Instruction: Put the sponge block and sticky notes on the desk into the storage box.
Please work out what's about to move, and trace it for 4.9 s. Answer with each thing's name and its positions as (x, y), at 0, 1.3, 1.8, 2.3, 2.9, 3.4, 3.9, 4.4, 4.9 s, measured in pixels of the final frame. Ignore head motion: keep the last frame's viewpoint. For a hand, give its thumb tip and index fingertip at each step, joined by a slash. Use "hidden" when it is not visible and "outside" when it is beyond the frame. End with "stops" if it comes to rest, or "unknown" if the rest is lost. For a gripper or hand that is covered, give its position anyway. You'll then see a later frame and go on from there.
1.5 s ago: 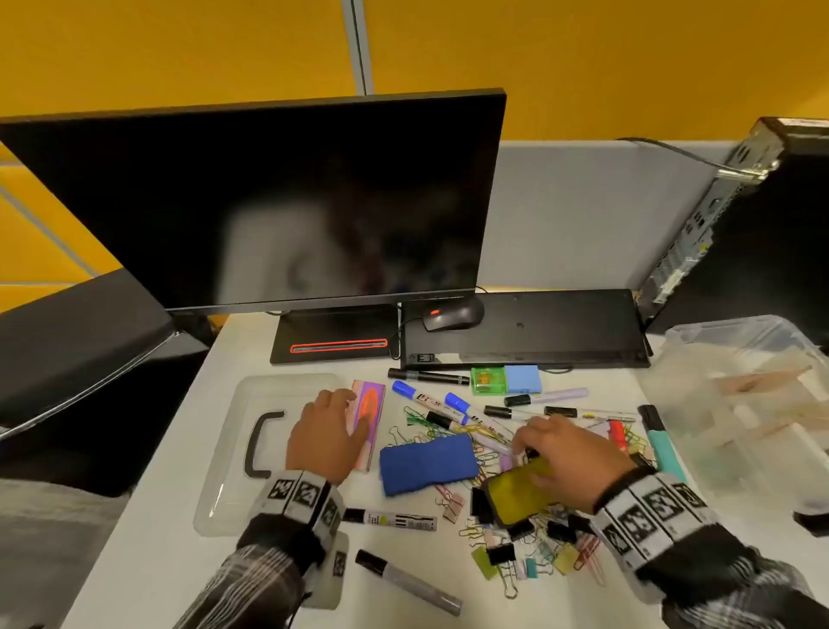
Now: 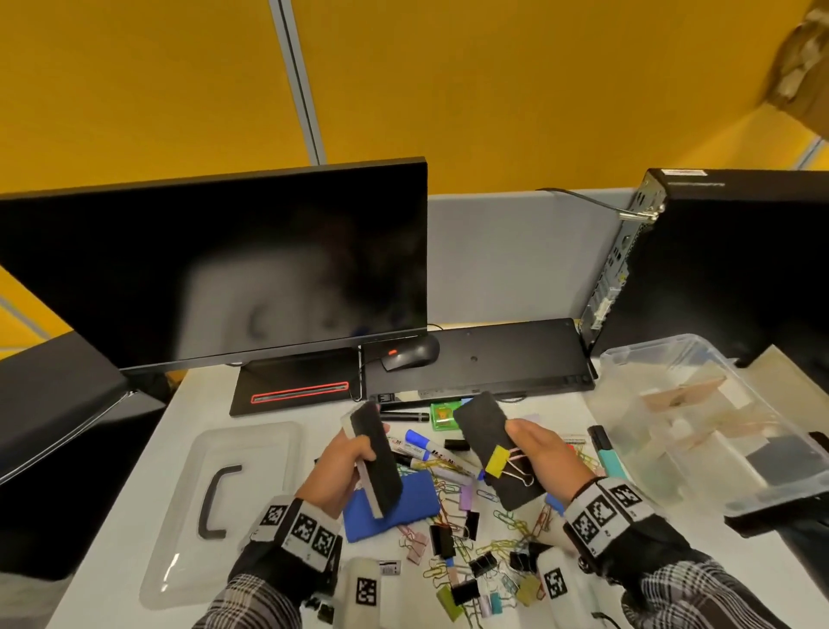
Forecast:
pink-backed sponge eraser: (372, 458) (347, 473) (275, 482) (333, 463) (335, 434) (341, 450) (375, 443) (556, 405) (633, 344)
yellow-backed sponge eraser: (499, 449) (372, 465) (298, 474) (354, 456) (355, 435) (361, 451) (395, 442) (580, 436) (635, 357)
blue-backed sponge eraser: (392, 506) (392, 506) (379, 502) (429, 438) (380, 429) (381, 445) (416, 439) (611, 436) (639, 376)
pink paper clips: hidden hidden hidden (412, 451) (395, 426) (396, 458) hidden hidden hidden
left hand: (375, 452)/(382, 422) (365, 441)/(361, 421) (297, 439)/(293, 429) (357, 425)/(361, 412) (368, 403)/(374, 393) (374, 417)/(381, 410) (407, 410)/(412, 402) (609, 407)/(581, 383) (626, 319)/(606, 342)
right hand: (508, 423)/(492, 431) (473, 488)/(470, 486) (386, 525)/(378, 477) (436, 420)/(424, 431) (389, 404)/(385, 422) (390, 462)/(386, 440) (466, 517)/(470, 451) (619, 452)/(573, 446) (641, 396)/(649, 333)

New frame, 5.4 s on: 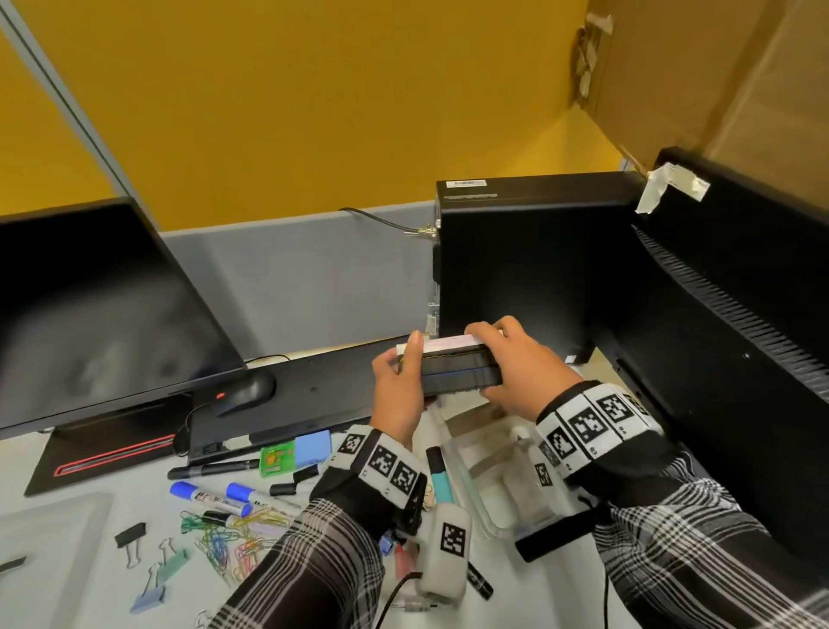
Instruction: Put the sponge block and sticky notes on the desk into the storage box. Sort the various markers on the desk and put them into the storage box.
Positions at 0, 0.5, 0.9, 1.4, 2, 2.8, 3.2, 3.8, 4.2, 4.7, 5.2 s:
pink-backed sponge eraser: (443, 346) (468, 363) (465, 377) (465, 389) (465, 393) (470, 398) stops
yellow-backed sponge eraser: (448, 359) (473, 374) (468, 388) (469, 399) (470, 400) stops
blue-backed sponge eraser: (453, 376) (479, 385) (471, 398) (473, 404) (477, 406) stops
pair of blue-capped markers: (233, 499) (233, 499) (233, 499) (233, 499) (233, 499) (233, 499) (187, 493) (218, 457) (218, 502) (225, 466) (305, 459)
pair of black-capped white markers: (311, 475) (311, 475) (311, 475) (311, 475) (311, 475) (311, 475) (306, 478) (339, 454) (329, 450) (452, 383) (500, 437)
left hand: (417, 332)/(404, 346) (466, 392)/(449, 362) (463, 401)/(447, 371) (465, 402)/(449, 410) (466, 403)/(449, 419) (216, 503)/(233, 479) (256, 497)/(273, 482) (201, 466)/(215, 447) (201, 494)/(220, 468) (213, 473)/(220, 458) (291, 479)/(289, 472)
right hand: (482, 383)/(464, 335) (508, 386)/(488, 349) (493, 396)/(491, 358) (488, 376)/(494, 383) (483, 379)/(498, 372) (330, 458)/(330, 465) (316, 490)/(317, 471) (343, 460)/(344, 434) (342, 453)/(331, 434) (468, 398)/(460, 371) (513, 439)/(480, 421)

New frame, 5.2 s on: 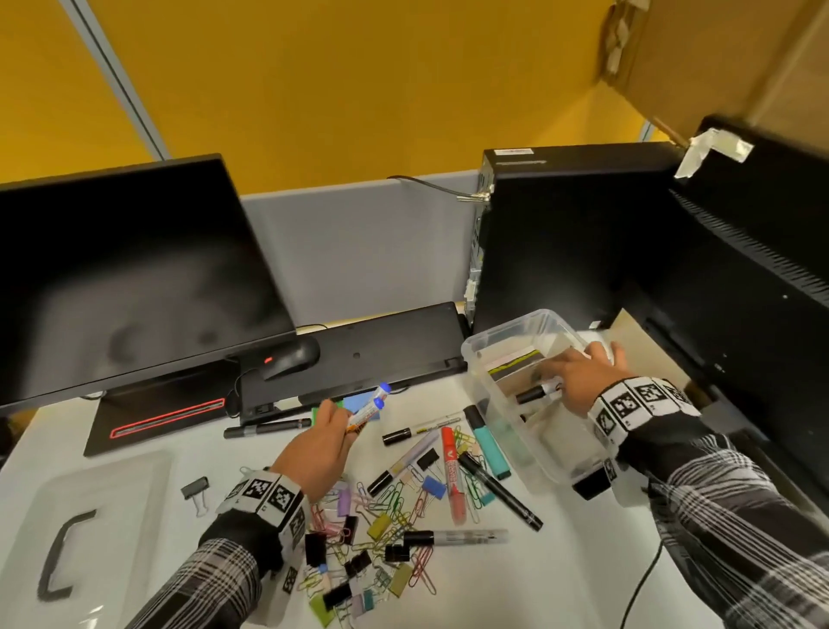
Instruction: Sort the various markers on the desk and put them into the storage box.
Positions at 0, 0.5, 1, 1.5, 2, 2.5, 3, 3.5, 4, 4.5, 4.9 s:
pair of blue-capped markers: (367, 410) (461, 382) (567, 382) (530, 399) (530, 399) (530, 399) (530, 399) hidden hidden hidden hidden
red marker: (453, 473) (453, 473) (453, 473) (453, 473) (453, 473) (443, 436) (442, 393) (528, 365) (526, 404) stops
long black marker: (500, 490) (500, 490) (500, 490) (500, 490) (469, 468) (447, 446) (452, 397) (541, 349) (536, 373) (561, 380) (554, 383)
lavender marker: (403, 463) (403, 463) (403, 463) (403, 463) (414, 452) (395, 411) (409, 426) (379, 419) (389, 423) (403, 411) (444, 393)
thin white pen with black cap: (422, 427) (422, 427) (422, 427) (422, 427) (422, 427) (422, 427) (415, 435) (401, 421) (414, 423) (436, 403) (486, 382)
left hand: (356, 428)/(350, 423) (451, 404)/(441, 398) (546, 386)/(538, 375) (421, 399)/(424, 404) (405, 464)/(401, 451) (383, 430)/(384, 421) (385, 447)/(391, 427) (368, 437)/(371, 416) (383, 441)/(381, 427) (406, 430)/(402, 419) (448, 412)/(445, 400)
right hand: (562, 386)/(527, 373) (589, 380)/(594, 352) (593, 385)/(597, 356) (537, 389)/(530, 369) (483, 491)/(477, 459) (439, 456)/(450, 448) (434, 402)/(441, 401) (543, 368)/(532, 354) (537, 374)/(529, 371) (589, 386)/(589, 357) (561, 378)/(563, 367)

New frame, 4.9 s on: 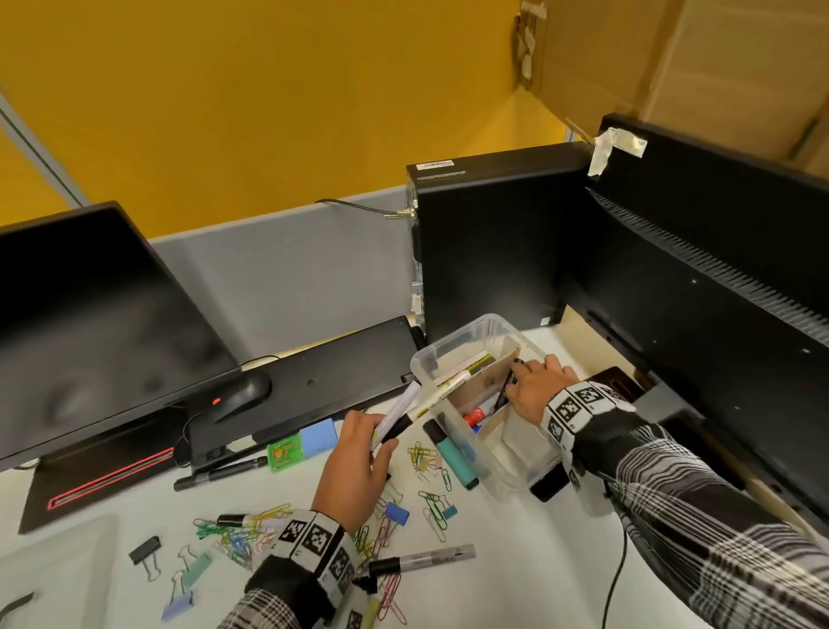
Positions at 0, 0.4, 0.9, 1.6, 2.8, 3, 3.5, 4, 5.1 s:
lavender marker: (395, 414) (400, 410) (496, 377) hidden hidden hidden hidden hidden hidden
thin white pen with black cap: (434, 397) (435, 394) (496, 396) hidden hidden hidden hidden hidden hidden
teal highlighter: (451, 454) (451, 454) (451, 454) (451, 454) (435, 444) (411, 438) (283, 518) (314, 493) (259, 472)
clear-barrel marker with black cap: (422, 560) (422, 560) (422, 560) (422, 560) (271, 490) (222, 508) (216, 621) (222, 566) (227, 589)
white labelled marker with black cap: outside outside outside outside outside outside outside (128, 618) outside
grey marker with black cap: hidden hidden hidden hidden outside outside outside outside (189, 622)
pale marker with black cap: (249, 521) (249, 521) (249, 521) (249, 521) (249, 521) (249, 521) (238, 526) (262, 512) (217, 475)
left hand: (396, 434)/(393, 421) (404, 432)/(400, 417) (483, 390)/(476, 384) (398, 433)/(417, 413) (236, 513)/(234, 510) (184, 528)/(179, 535) outside/(191, 595) (163, 614)/(164, 590) outside/(178, 609)
right hand: (509, 382)/(513, 370) (518, 375)/(509, 377) (538, 387)/(552, 363) (532, 389)/(543, 360) (437, 455)/(449, 435) (413, 456)/(420, 436) (282, 525)/(289, 505) (304, 515)/(312, 497) (246, 485)/(255, 462)

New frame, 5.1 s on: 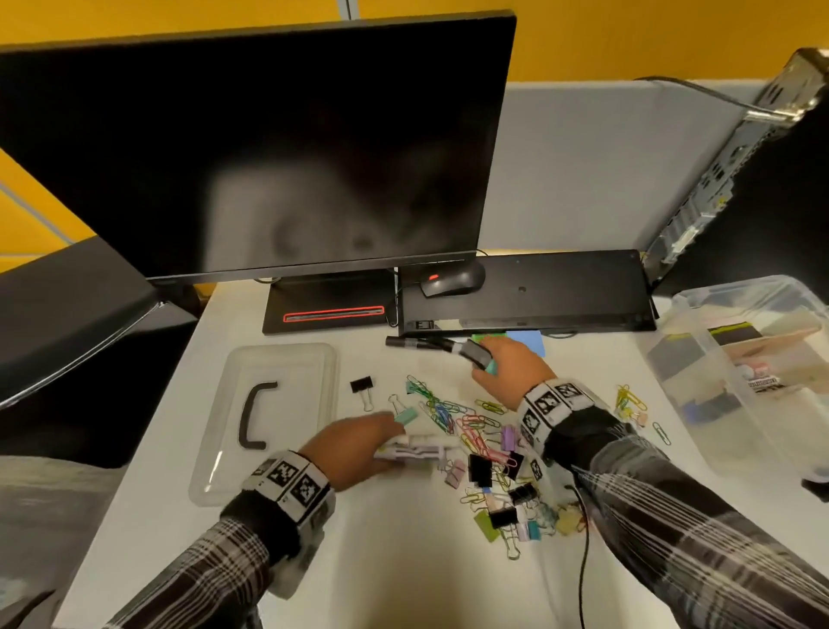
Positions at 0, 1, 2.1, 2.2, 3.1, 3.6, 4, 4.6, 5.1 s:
teal highlighter: (481, 358) (647, 310) (789, 348) (775, 352) (763, 376) stops
clear-barrel marker with black cap: (417, 444) (476, 370) (602, 383) (600, 382) (596, 386) (798, 347) (782, 332) (784, 370) (758, 366)
white labelled marker with black cap: (408, 454) (465, 377) (592, 391) (592, 390) (590, 395) (792, 350) (777, 336) (785, 370) (757, 361)
grey marker with black cap: (404, 458) (463, 383) (587, 395) (588, 395) (590, 400) (804, 357) (789, 341) hidden hidden
black double-ended marker: (425, 342) (574, 311) (729, 369) (719, 371) (728, 365) (728, 365) (728, 365) hidden hidden
pale marker with black cap: (453, 346) (628, 278) hidden hidden hidden hidden hidden hidden hidden
left hand: (406, 460)/(404, 444) (473, 379)/(465, 374) (606, 394)/(588, 383) (606, 394)/(589, 384) (597, 406)/(592, 392) (809, 358)/(771, 346) (810, 346)/(767, 339) (810, 364)/(762, 360) (667, 365)/(665, 355)
right hand: (473, 365)/(475, 347) (642, 316)/(642, 295) (811, 357)/(791, 348) (784, 373)/(777, 353) outside/(825, 340) outside outside outside outside

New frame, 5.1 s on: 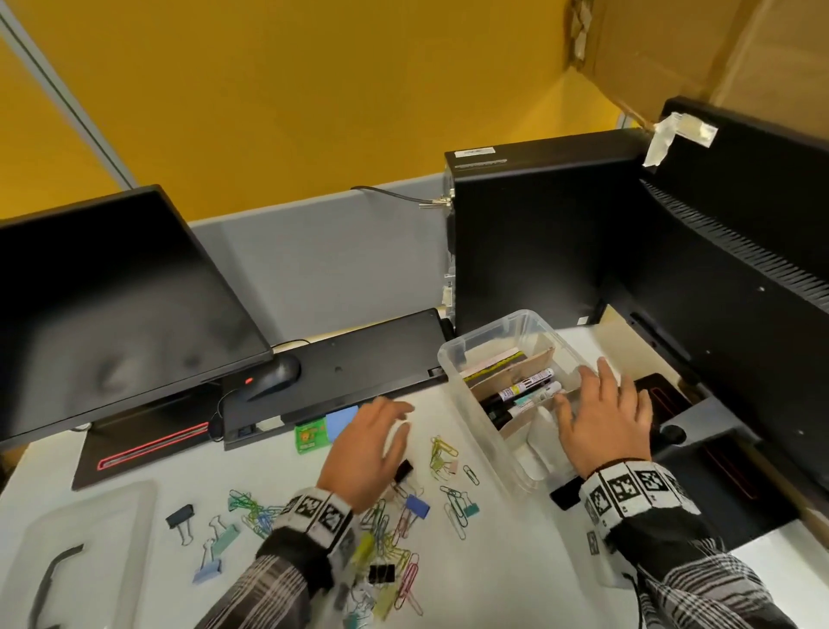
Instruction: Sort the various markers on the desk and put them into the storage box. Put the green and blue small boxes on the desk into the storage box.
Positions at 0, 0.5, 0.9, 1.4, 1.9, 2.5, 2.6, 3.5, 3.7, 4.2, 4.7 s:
small green box: (311, 434) (311, 435) (311, 450) (305, 473) (324, 446) (339, 444) (343, 448) (346, 449) (398, 412) (509, 341) (501, 357)
small blue box: (341, 421) (341, 424) (349, 432) (348, 457) (425, 375) (498, 342) (500, 334) (476, 371) stops
left hand: (408, 424)/(416, 412) (297, 458)/(301, 419) (305, 454)/(314, 427) (297, 477)/(307, 444) (331, 451)/(319, 433) (344, 438)/(332, 427) (345, 443)/(330, 420) (354, 453)/(336, 410) (413, 422)/(390, 372) (488, 407)/(456, 360) (481, 408)/(453, 363)
right hand: (560, 397)/(584, 370) (355, 428)/(342, 398) (360, 448)/(345, 417) (356, 480)/(336, 439) (392, 378)/(413, 345) (489, 324)/(487, 324) (489, 316)/(489, 315) (481, 344)/(488, 341) (458, 356)/(460, 358) (513, 335)/(521, 331) (516, 361)/(512, 345)

